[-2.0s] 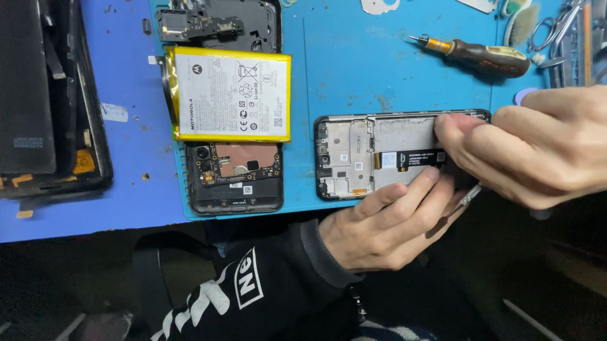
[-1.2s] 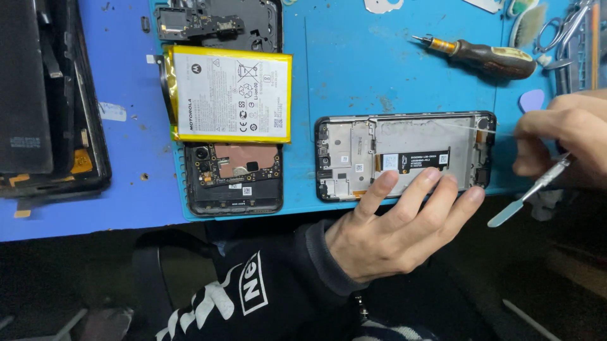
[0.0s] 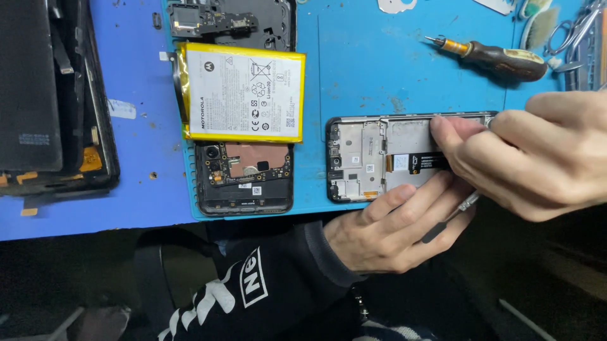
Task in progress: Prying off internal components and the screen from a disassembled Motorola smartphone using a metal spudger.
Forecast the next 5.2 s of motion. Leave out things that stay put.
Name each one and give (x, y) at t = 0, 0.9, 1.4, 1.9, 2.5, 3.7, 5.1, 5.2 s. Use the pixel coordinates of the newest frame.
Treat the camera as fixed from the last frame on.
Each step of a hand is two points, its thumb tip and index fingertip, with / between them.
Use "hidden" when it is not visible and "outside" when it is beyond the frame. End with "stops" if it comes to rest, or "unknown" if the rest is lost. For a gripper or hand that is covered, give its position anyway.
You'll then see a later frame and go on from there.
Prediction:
metal spudger: (470, 200) hidden hidden (594, 96) (593, 106) outside outside outside
phone screen assembly with silver midframe: (414, 156) (414, 157) (424, 148) (438, 138) (430, 135) (446, 113) (430, 116) (431, 116)
left hand: (436, 232)/(457, 202) (447, 231)/(469, 210) (452, 251)/(479, 245) (446, 183)/(456, 87) (450, 184)/(439, 89) (458, 170)/(461, 48) (455, 169)/(446, 66) (456, 168)/(446, 65)

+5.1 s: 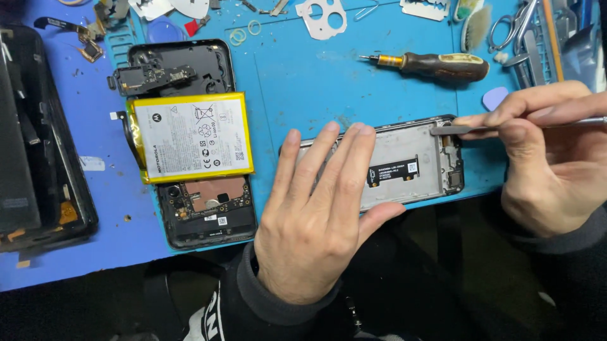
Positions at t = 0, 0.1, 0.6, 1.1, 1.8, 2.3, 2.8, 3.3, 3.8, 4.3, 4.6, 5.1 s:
metal spudger: (555, 123) (548, 124) (542, 148) (527, 198) (519, 197) (522, 174) (529, 165) (530, 157) (533, 148) (533, 142) stops
right hand: (509, 112)/(525, 113) (505, 113)/(526, 113) (495, 134)/(510, 134) (487, 160)/(484, 154) (470, 177)/(486, 162) (480, 139)/(488, 146) (484, 136)/(485, 141) (482, 131)/(477, 136) (494, 133)/(516, 132) (496, 128)/(522, 125) stops

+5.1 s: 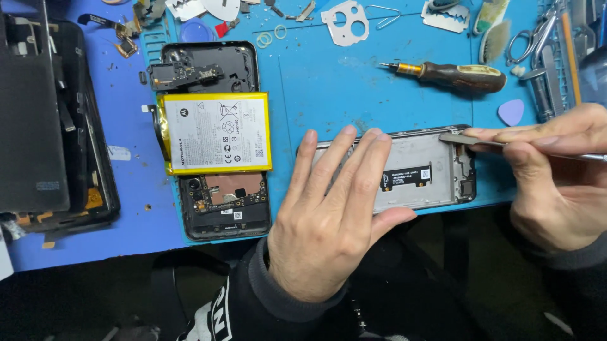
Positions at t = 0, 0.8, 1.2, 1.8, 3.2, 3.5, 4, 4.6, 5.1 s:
metal spudger: (552, 152) (552, 153) outside (454, 201) hidden (503, 254) (586, 125) (567, 129) (555, 127)
phone screen assembly with silver midframe: (388, 170) (390, 170) (386, 169) (390, 172) (385, 169) (387, 170) (381, 166) stops
left hand: (411, 217)/(381, 138) (412, 216)/(381, 137) (410, 215)/(379, 134) (413, 213)/(383, 129) (406, 216)/(379, 133) (405, 215)/(379, 135) (437, 218)/(419, 139) (438, 208)/(420, 129) (435, 211)/(416, 130)
right hand: (518, 137)/(540, 134) (516, 136)/(532, 135) (556, 172)/(543, 148) (480, 153)/(445, 123) (559, 181)/(558, 167) (494, 277)/(505, 273) outside/(561, 162) (502, 123)/(524, 109) (495, 126)/(526, 117)

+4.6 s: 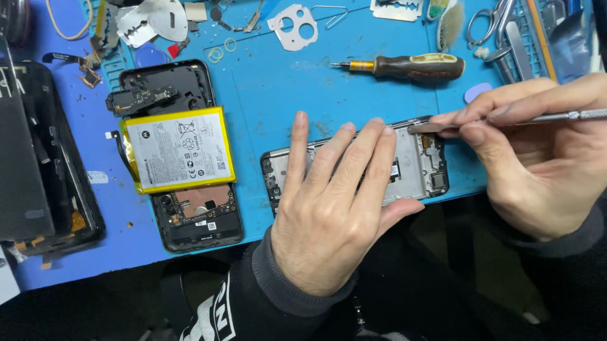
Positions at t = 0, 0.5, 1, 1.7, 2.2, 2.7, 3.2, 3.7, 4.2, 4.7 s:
metal spudger: (536, 119) (524, 118) (527, 125) (518, 126) (520, 126) (521, 130) (518, 132) (518, 131) stops
left hand: (417, 207)/(388, 132) (414, 211)/(385, 134) (411, 210)/(384, 133) (411, 211)/(385, 133) (409, 212)/(384, 133) stops
right hand: (474, 118)/(492, 102) (466, 122)/(495, 110) (467, 119)/(483, 109) (460, 121)/(471, 112) (461, 120)/(475, 110) (461, 124)/(475, 118) (457, 126)/(472, 120) stops

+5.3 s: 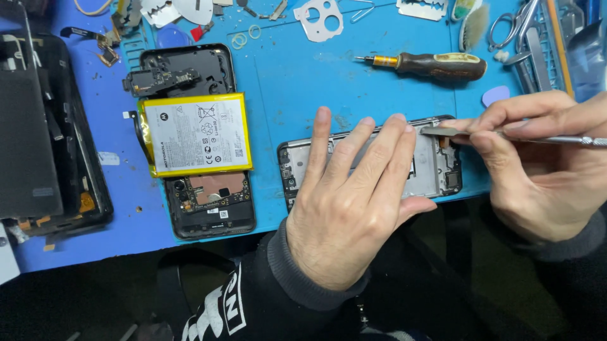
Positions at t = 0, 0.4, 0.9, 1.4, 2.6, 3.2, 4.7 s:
metal spudger: (543, 138) (537, 149) (501, 235) (495, 229) (497, 226) (498, 226) (510, 226)
phone screen assembly with silver midframe: (370, 163) (370, 164) (382, 161) (389, 163) stops
left hand: (426, 212)/(408, 129) (425, 212)/(407, 130) (430, 208)/(427, 114) (429, 209)/(404, 122) (430, 210)/(396, 115) stops
right hand: (480, 126)/(497, 119) (477, 126)/(491, 127) (449, 178)/(488, 193) (454, 183)/(475, 190) (456, 192)/(466, 190) (456, 183)/(468, 187) (457, 179)/(478, 191)

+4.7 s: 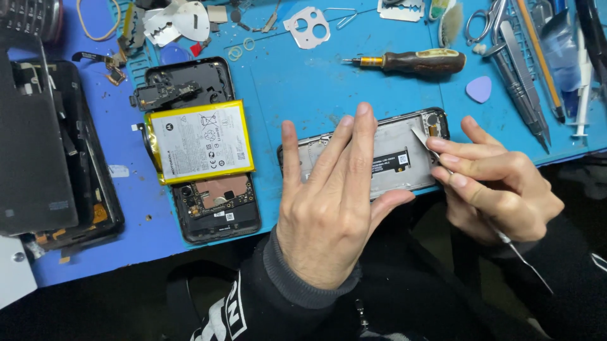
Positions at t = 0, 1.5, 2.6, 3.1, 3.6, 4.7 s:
metal spudger: (482, 211) (483, 216) (483, 217) (469, 212) (475, 215) (474, 217)

